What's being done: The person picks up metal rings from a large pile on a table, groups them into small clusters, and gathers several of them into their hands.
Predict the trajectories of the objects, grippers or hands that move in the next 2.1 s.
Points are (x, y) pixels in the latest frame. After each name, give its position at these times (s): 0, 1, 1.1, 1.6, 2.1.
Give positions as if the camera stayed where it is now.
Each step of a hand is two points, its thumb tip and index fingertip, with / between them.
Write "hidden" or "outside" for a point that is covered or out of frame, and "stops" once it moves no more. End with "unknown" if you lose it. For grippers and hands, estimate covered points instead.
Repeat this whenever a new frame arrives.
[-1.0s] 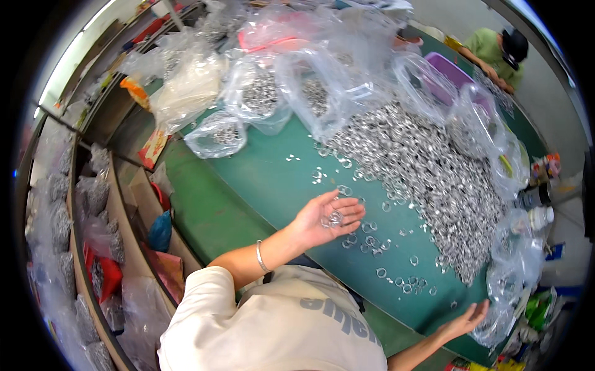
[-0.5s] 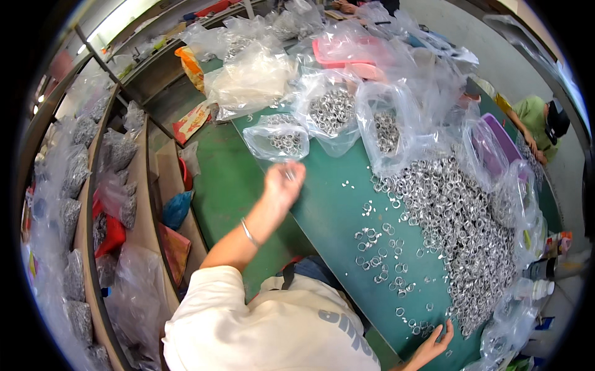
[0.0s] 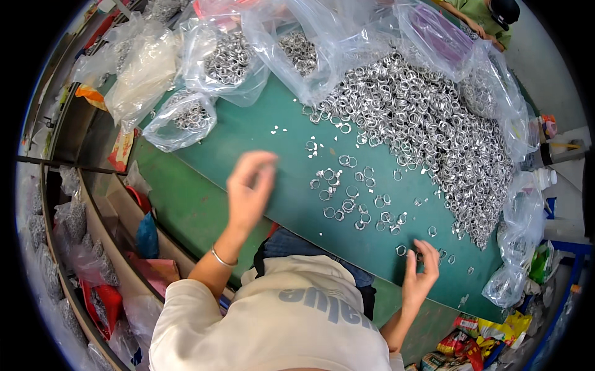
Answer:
left hand: (264, 170)/(264, 157) (316, 217)/(324, 211) (316, 223)/(324, 216) (323, 221)/(325, 206) (318, 211)/(321, 209)
right hand: (410, 253)/(415, 243) (399, 217)/(398, 209) (402, 231)/(404, 225) (381, 251)/(387, 248) (390, 251)/(394, 245)

